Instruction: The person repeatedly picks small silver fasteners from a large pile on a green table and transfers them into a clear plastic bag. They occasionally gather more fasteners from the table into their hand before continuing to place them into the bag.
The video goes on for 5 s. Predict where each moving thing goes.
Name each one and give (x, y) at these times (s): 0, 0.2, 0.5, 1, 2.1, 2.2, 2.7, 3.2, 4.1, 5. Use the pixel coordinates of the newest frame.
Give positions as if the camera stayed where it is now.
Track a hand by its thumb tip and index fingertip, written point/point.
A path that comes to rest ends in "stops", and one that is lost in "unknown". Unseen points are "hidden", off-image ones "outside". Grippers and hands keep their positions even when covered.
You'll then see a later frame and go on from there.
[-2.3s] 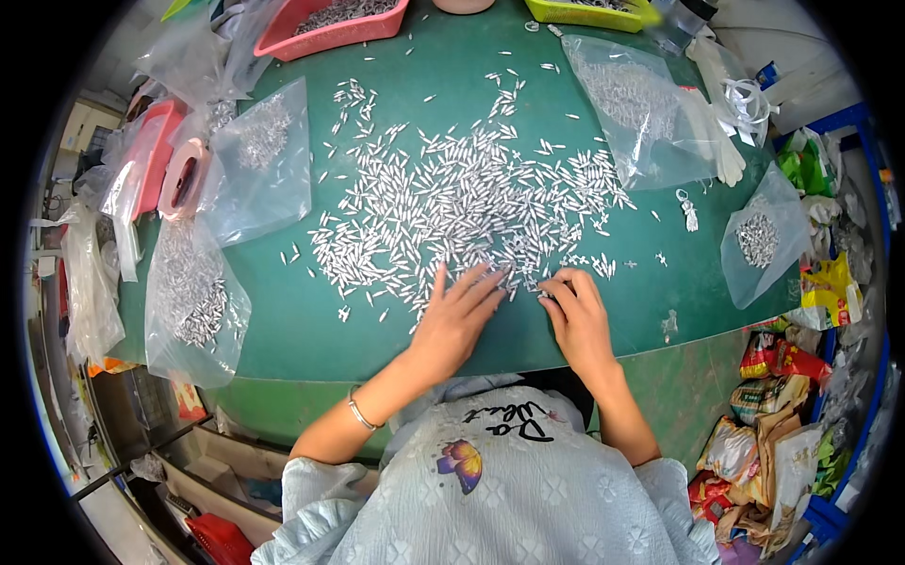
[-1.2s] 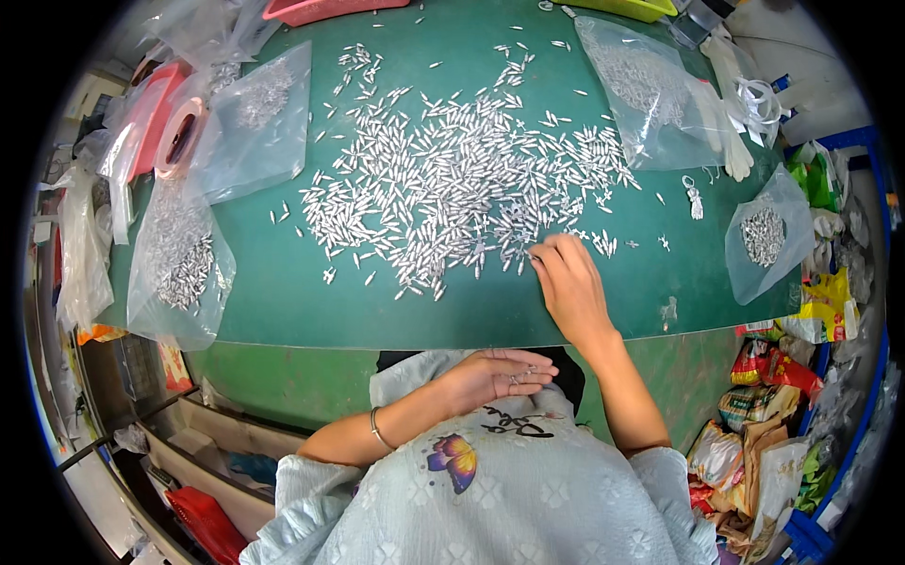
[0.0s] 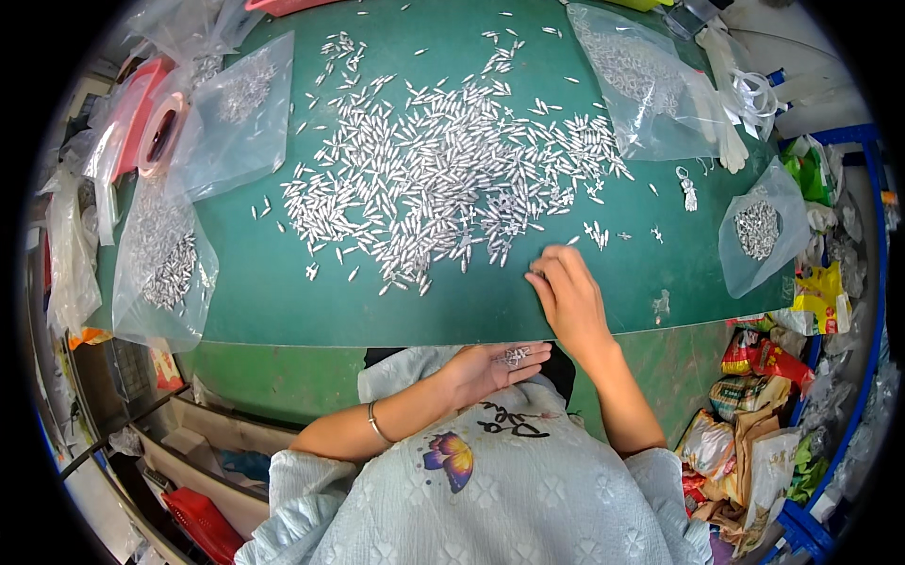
handful of small silver fasteners: (515, 356) (521, 358) (524, 370) (535, 366) (573, 359) (571, 364) (572, 361) (546, 363) (528, 364) (522, 371)
left hand: (518, 339)/(542, 345) (519, 338)/(543, 345) (535, 353)/(551, 362) (539, 337)/(568, 352) (589, 340)/(605, 346) (590, 346)/(606, 352) (587, 335)/(603, 349) (569, 347)/(579, 352) (541, 343)/(561, 351) (536, 350)/(556, 359)
right hand: (529, 281)/(538, 267) (526, 349)/(526, 340) (579, 258)/(584, 243) (565, 354)/(563, 350) (629, 298)/(636, 294) (633, 292)/(641, 287) (627, 294)/(633, 284) (615, 206)/(620, 193) (558, 295)/(562, 287) (572, 268)/(577, 249)

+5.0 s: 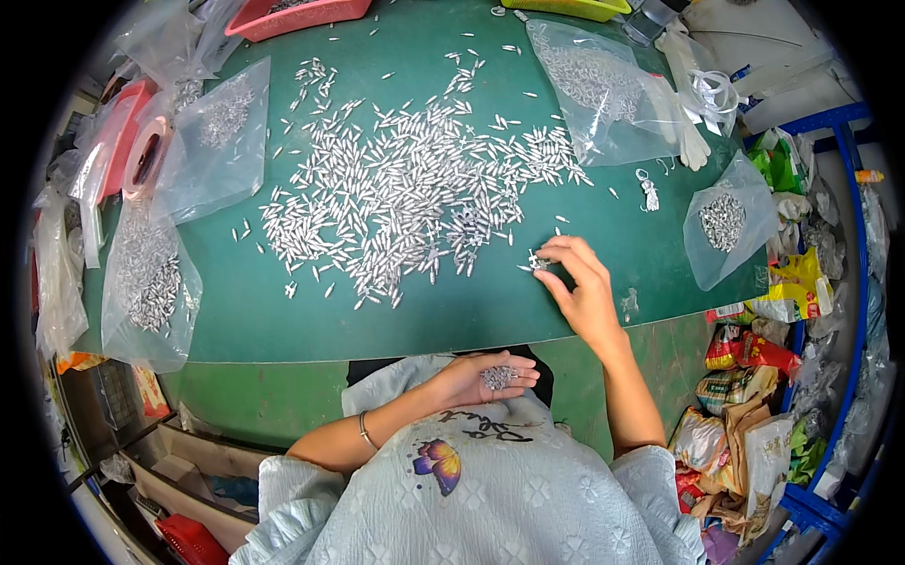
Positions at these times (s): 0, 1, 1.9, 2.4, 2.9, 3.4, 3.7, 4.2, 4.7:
handful of small silver fasteners: (498, 377) (493, 365) (482, 365) (484, 364) (481, 362) (479, 363) (484, 368) (487, 370) (478, 367)
left hand: (510, 356)/(531, 365) (505, 342)/(520, 351) (492, 346)/(508, 349) (492, 346)/(504, 349) (490, 344)/(500, 347) (489, 344)/(500, 347) (496, 348)/(516, 357) (495, 348)/(520, 360) (471, 328)/(508, 336)
right hand: (539, 274)/(542, 255) (521, 279)/(525, 267) (625, 199)/(639, 179) (504, 244)/(506, 225) (496, 250)/(500, 227) (504, 270)/(502, 246) (516, 271)/(514, 245) (503, 266)/(503, 251) (492, 359)/(483, 342)

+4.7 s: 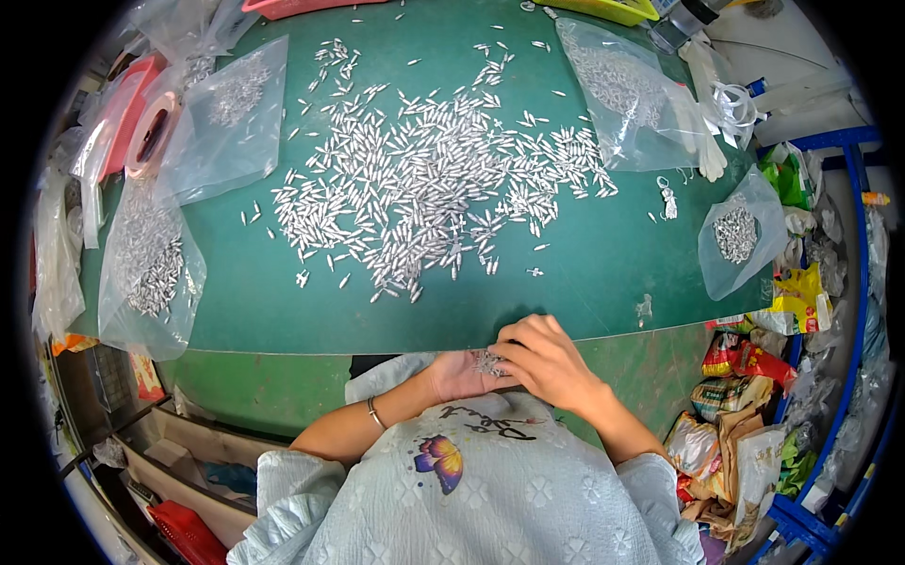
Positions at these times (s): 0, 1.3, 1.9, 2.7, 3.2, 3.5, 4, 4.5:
handful of small silver fasteners: (491, 364) (478, 368) (480, 371) (484, 370) (476, 367) (475, 371) stops
left hand: (485, 325)/(523, 335) (484, 340)/(502, 352) (494, 348)/(512, 353) (499, 347)/(522, 360) (482, 341)/(505, 349) (487, 350)/(505, 356) stops
right hand: (507, 358)/(500, 340) (486, 328)/(484, 314) (523, 252)/(526, 238) (512, 261)/(518, 246) (490, 367)/(483, 351) (497, 275)/(503, 262) (512, 236)/(528, 196) (504, 280)/(507, 254)

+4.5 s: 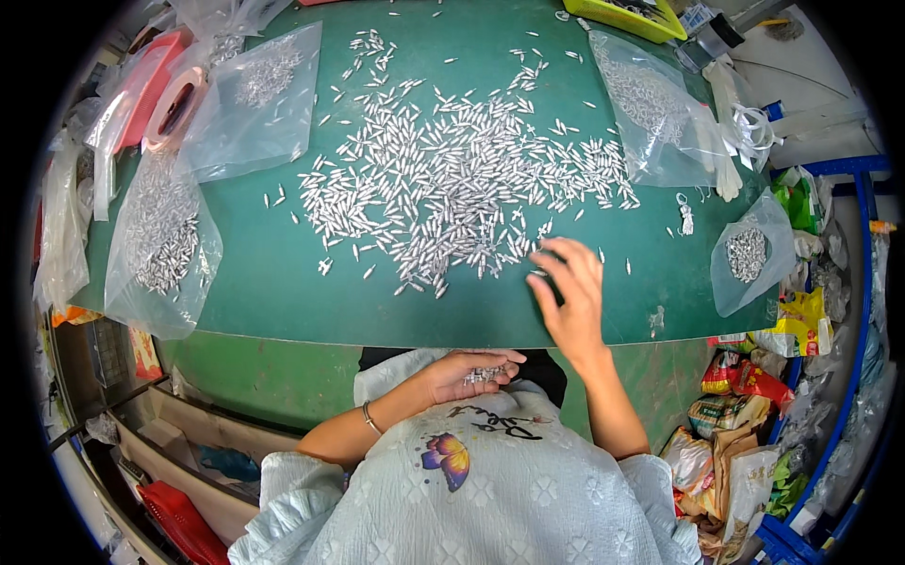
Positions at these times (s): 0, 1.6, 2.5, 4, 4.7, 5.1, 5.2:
handful of small silver fasteners: (484, 376) (484, 375) (492, 378) (486, 352) (477, 345) (476, 344) (468, 330)
left hand: (505, 356)/(520, 359) (495, 347)/(513, 359) (507, 350)/(533, 366) (495, 315)/(515, 326) (489, 312)/(511, 302) (484, 307)/(510, 299) (469, 291)/(498, 282)
right hand: (526, 283)/(531, 258) (506, 347)/(506, 336) (535, 319)/(536, 303) (519, 221)/(523, 213) (518, 221)/(523, 214) (515, 232)/(524, 225) (500, 277)/(506, 267)

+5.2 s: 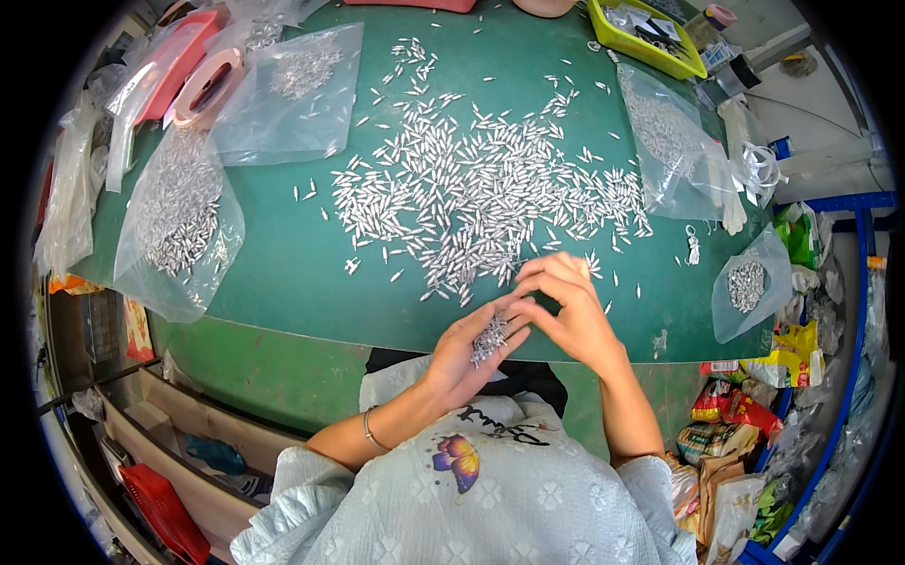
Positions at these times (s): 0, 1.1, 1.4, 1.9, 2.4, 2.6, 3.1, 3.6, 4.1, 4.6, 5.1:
handful of small silver fasteners: (488, 340) (486, 343) (485, 338) (482, 342) (483, 343) (484, 343) (487, 344) (483, 340) (479, 341) (475, 332) (469, 333)
right hand: (524, 291)/(531, 283) (516, 260)/(524, 256) (521, 264)/(525, 252) (524, 255)/(526, 247) (533, 259)/(534, 252) (532, 259)/(537, 254) (521, 252)/(532, 245) (523, 255)/(528, 248) (516, 258)/(517, 241) (505, 286)/(503, 277) (496, 287)/(490, 276)

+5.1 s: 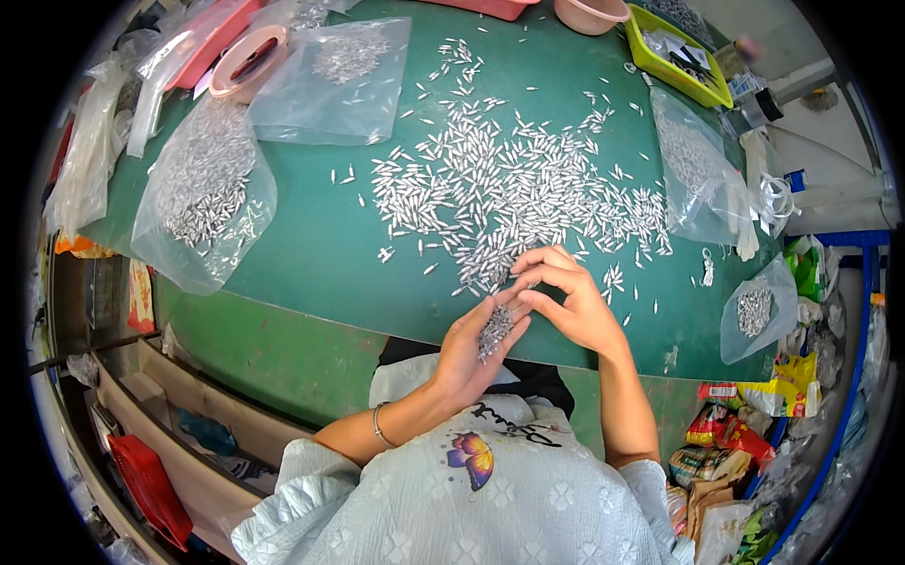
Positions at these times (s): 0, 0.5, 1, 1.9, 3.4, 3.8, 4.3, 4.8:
handful of small silver fasteners: (493, 332) (488, 336) (483, 336) (478, 347) stops
left hand: (488, 290)/(512, 297) (479, 296)/(511, 298) (477, 302)/(501, 289) (470, 305)/(497, 311) (464, 312)/(484, 326) (465, 311)/(486, 324) (461, 306)/(486, 314) (468, 309)/(489, 322)
right hand: (525, 289)/(521, 278) (517, 302)/(515, 294) (511, 281)/(508, 269) (510, 306)/(509, 296) (483, 285)/(473, 274) (483, 283)/(473, 272) (520, 265)/(527, 242) (526, 268)/(526, 244)

